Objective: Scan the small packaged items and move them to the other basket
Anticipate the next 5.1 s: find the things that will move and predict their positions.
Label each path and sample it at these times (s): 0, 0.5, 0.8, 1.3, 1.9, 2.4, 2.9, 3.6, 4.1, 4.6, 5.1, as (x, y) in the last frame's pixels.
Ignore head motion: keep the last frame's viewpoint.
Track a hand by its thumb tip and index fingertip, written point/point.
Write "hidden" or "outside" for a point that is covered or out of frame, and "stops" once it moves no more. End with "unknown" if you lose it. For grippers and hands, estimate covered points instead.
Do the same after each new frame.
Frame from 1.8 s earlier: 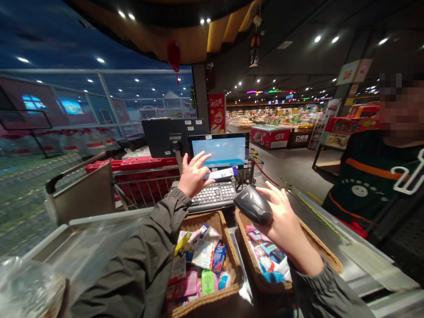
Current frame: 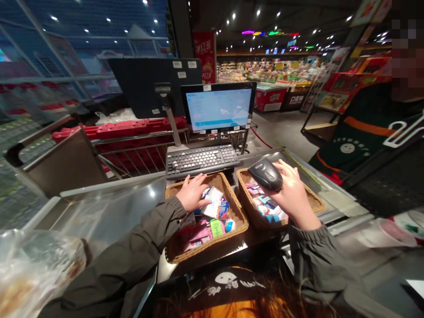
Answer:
black barcode scanner: (266, 174) (306, 171) (312, 166) (306, 162) (304, 162) (292, 162) (292, 161) (285, 158) (270, 161) (254, 171) (242, 182)
flat pink packet: hidden hidden hidden hidden (261, 175) (245, 183) (248, 182) (244, 141) (230, 141) (211, 149) (196, 198)
left hand: (210, 202)/(208, 190) (247, 191)/(245, 182) (260, 189)/(258, 186) (269, 187)/(269, 188) (251, 174)/(250, 177) (231, 184)/(231, 186) (245, 194)/(238, 185) (233, 154)/(228, 142) (219, 154)/(218, 138) (204, 163)/(203, 149) (193, 209)/(190, 200)
right hand: (262, 185)/(264, 176) (299, 181)/(303, 173) (306, 176)/(310, 168) (304, 170)/(305, 162) (299, 171)/(303, 162) (289, 171)/(291, 163) (289, 172)/(291, 162) (283, 168)/(284, 155) (268, 174)/(268, 160) (253, 183)/(251, 170) (243, 193)/(240, 181)

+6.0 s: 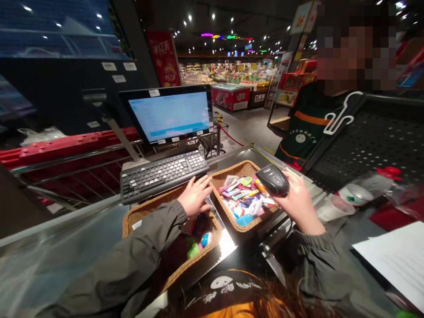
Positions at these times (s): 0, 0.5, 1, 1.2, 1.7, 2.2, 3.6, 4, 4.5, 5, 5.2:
black barcode scanner: (272, 179) (299, 176) (295, 172) (292, 172) (275, 166) (222, 180) (197, 211) (209, 209) (267, 181) (284, 170) (287, 169)
small orange bottle: (260, 185) (260, 185) (262, 186) (261, 186) (241, 149) (194, 154) (159, 187) (180, 201) (201, 213) stops
left hand: (211, 207)/(214, 189) (247, 186)/(257, 175) (257, 181)/(259, 180) (255, 180)/(256, 179) (232, 152)/(232, 149) (183, 160)/(181, 158) (148, 201)/(144, 198) (177, 210)/(174, 205) (202, 208)/(199, 200) (247, 192)/(245, 185) (253, 190)/(251, 187)
right hand: (268, 190)/(271, 180) (293, 184)/(298, 175) (290, 179)/(295, 170) (288, 178)/(293, 170) (271, 175)/(274, 164) (224, 190)/(222, 178) (197, 229)/(197, 211) (207, 225)/(209, 206) (262, 192)/(266, 181) (279, 180)/(284, 169) (281, 178)/(286, 167)

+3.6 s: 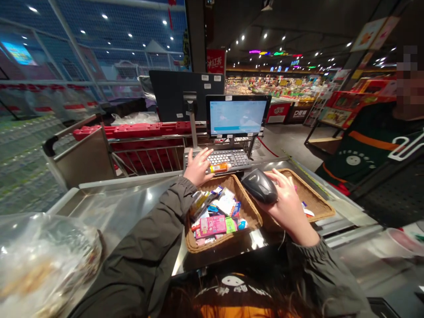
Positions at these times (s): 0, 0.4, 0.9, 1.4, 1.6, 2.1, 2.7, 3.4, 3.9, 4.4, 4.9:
black barcode scanner: (260, 186) (268, 189) (322, 181) (340, 177) (342, 178) (346, 179) (318, 174) (282, 171) (282, 180) (280, 184) (273, 183)
small orange bottle: (220, 167) (225, 186) (240, 201) stops
yellow candy pack: (292, 197) (292, 197) (292, 197) (292, 197) (292, 197) (296, 197) (282, 156) (247, 137) (242, 140) (237, 152) (232, 178)
left hand: (213, 174)/(211, 171) (224, 191)/(221, 187) (247, 195)/(244, 188) (287, 194)/(285, 188) (291, 196)/(289, 193) (292, 193)/(291, 195) (273, 158)/(272, 157) (237, 143)/(236, 141) (232, 144)/(231, 143) (228, 157)/(228, 155) (225, 182)/(224, 182)
right hand: (258, 200)/(259, 186) (265, 200)/(267, 187) (315, 189)/(320, 181) (333, 185)/(339, 177) (334, 185)/(341, 176) (340, 185)/(346, 176) (315, 182)/(317, 172) (280, 182)/(279, 165) (279, 192)/(278, 174) (278, 195)/(278, 180) (271, 195)/(271, 182)

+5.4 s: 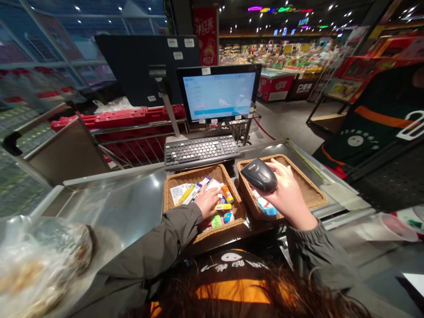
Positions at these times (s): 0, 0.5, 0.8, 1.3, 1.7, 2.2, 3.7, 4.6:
black barcode scanner: (259, 175) (300, 164) (322, 162) (323, 159) (315, 156) (316, 155) (298, 150) (265, 156)
yellow candy pack: (223, 207) (222, 220) stops
blue and red candy pack: hidden hidden hidden hidden hidden (276, 183) (259, 136) (228, 127)
left hand: (216, 209)/(218, 205) (222, 211)/(224, 204) (260, 193)/(262, 185) (281, 193)/(273, 188) (277, 195)/(273, 190) (276, 191)/(272, 181) (246, 139)/(248, 138) (214, 133)/(216, 132)
right hand: (255, 186)/(257, 173) (292, 174)/(299, 163) (313, 171)/(322, 159) (316, 166)/(324, 155) (310, 162)/(315, 153) (311, 164)/(316, 153) (296, 159)/(297, 150) (262, 169)/(262, 157)

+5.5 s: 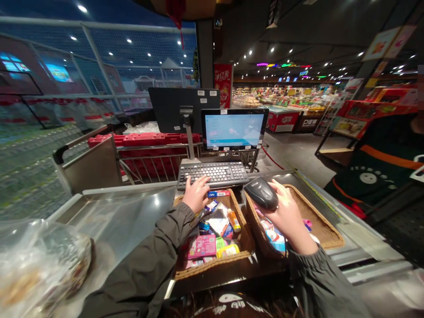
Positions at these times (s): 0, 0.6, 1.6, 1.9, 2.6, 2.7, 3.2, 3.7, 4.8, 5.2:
black barcode scanner: (261, 193) (284, 194) (334, 191) (331, 186) (321, 184) (320, 185) (322, 186) (316, 186) (262, 190) (257, 186)
teal and pink striped packet: hidden hidden hidden hidden hidden hidden (291, 211) (294, 195) (240, 160) (229, 155)
left hand: (207, 196)/(210, 195) (225, 217)/(226, 208) (276, 214)/(277, 213) (276, 216)/(277, 215) (281, 217)/(278, 214) (282, 219)/(279, 214) (280, 221)/(277, 211) (278, 204)/(277, 194) (226, 166)/(227, 159) (217, 162)/(217, 156)
right hand: (256, 205)/(259, 194) (279, 204)/(283, 191) (328, 200)/(335, 189) (325, 194)/(331, 185) (318, 192)/(320, 185) (317, 191)/(319, 184) (318, 192)/(321, 185) (314, 193)/(316, 185) (260, 202)/(260, 189) (255, 199)/(255, 186)

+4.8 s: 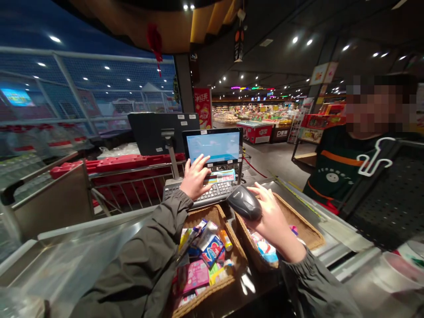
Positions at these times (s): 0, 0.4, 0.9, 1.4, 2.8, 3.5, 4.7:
black barcode scanner: (244, 202) (240, 199) (235, 201) (257, 202) (310, 199) (303, 199) (293, 196)
teal and pink striped packet: (221, 177) (210, 173) (202, 176) (194, 239) (228, 214) hidden hidden
small pale candy pack: hidden hidden hidden hidden (264, 213) (260, 205) (259, 197)
left hand: (210, 183)/(210, 176) (200, 181)/(200, 174) (193, 186)/(193, 179) (183, 250)/(184, 239) (262, 213)/(263, 211) (256, 203)/(257, 206) (252, 202)/(253, 195)
right hand: (244, 215)/(242, 202) (239, 212)/(237, 199) (234, 213)/(232, 199) (252, 216)/(252, 202) (306, 207)/(308, 196) (300, 207)/(301, 195) (291, 205)/(291, 193)

